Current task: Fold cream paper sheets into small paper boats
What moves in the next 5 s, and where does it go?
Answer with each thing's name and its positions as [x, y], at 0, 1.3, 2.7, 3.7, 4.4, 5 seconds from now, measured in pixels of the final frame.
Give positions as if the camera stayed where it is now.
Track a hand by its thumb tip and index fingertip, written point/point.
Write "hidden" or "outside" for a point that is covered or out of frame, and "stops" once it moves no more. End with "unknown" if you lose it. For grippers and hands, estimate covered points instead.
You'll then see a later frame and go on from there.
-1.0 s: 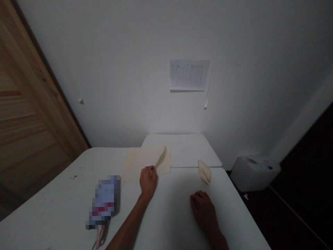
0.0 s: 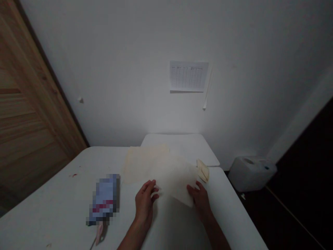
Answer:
cream paper sheet: [174, 178] [173, 207] [173, 205] [166, 207] [177, 207] [180, 210]
left hand: [154, 182]/[152, 183] [153, 198]/[145, 205] [152, 196]/[146, 198] [157, 194]/[160, 193] [168, 207]/[170, 199] [157, 193]/[157, 188]
right hand: [188, 185]/[192, 181] [197, 192]/[199, 199] [195, 196]/[196, 193] [176, 201]/[179, 189] [199, 182]/[186, 183] [188, 199]/[187, 188]

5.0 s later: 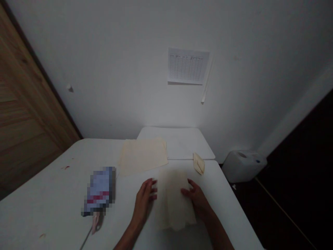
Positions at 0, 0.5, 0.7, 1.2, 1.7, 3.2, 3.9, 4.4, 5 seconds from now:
cream paper sheet: [176, 200] [175, 199] [172, 194] [167, 199] [169, 197] [166, 192] [175, 200] [177, 204] [178, 209]
right hand: [183, 190]/[183, 180] [181, 188]/[182, 180] [181, 188]/[182, 179] [177, 195]/[179, 182] [193, 192]/[193, 186] [168, 200]/[164, 195] [187, 185]/[189, 179] [181, 187]/[182, 180] [179, 192]/[180, 183]

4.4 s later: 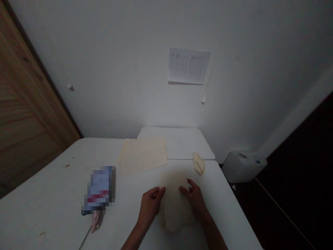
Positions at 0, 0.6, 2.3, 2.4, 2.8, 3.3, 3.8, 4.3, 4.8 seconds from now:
cream paper sheet: [176, 203] [177, 208] [177, 215] stops
left hand: [165, 188]/[163, 198] [166, 192]/[165, 198] [164, 185]/[163, 187] stops

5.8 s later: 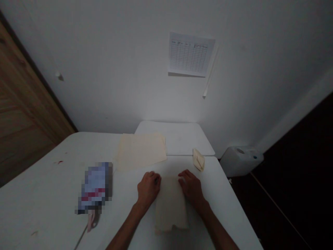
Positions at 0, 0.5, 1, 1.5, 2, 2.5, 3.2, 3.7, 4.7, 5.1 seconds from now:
left hand: [159, 178]/[160, 180] [159, 178]/[159, 180] [159, 182]/[161, 181] [159, 187]/[163, 184] [160, 189]/[163, 183] [160, 189]/[163, 183] [160, 189]/[163, 183] [160, 189]/[163, 184] [160, 188]/[163, 183] [160, 185]/[163, 181]
right hand: [182, 180]/[178, 177] [179, 187]/[168, 184] [180, 187]/[168, 185] [179, 186]/[169, 183] [186, 186]/[179, 180] [185, 185]/[181, 179] [170, 190]/[165, 181] [184, 184]/[181, 177] [188, 199]/[182, 186] [184, 193]/[179, 187]

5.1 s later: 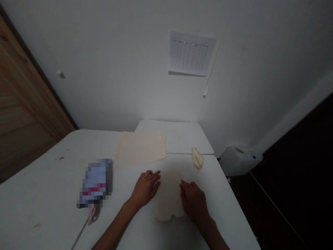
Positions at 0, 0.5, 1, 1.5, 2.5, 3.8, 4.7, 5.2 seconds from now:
left hand: [159, 183]/[162, 178] [159, 189]/[163, 176] [159, 201]/[162, 175] [158, 205]/[162, 175] [157, 215]/[161, 176] [158, 218]/[161, 176] [162, 187]/[162, 177] [161, 189]/[162, 176]
right hand: [182, 190]/[178, 185] [168, 203]/[161, 195] [185, 203]/[179, 194] [168, 216]/[162, 207] [189, 221]/[183, 211] [180, 180]/[178, 176] [182, 175]/[180, 171] [182, 168]/[181, 169]

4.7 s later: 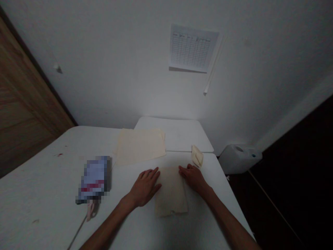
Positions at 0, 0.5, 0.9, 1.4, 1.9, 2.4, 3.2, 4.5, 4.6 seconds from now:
cream paper sheet: [171, 190] [171, 190] [171, 191] [171, 190] [171, 190] [171, 191] [171, 191] [170, 183] [171, 182]

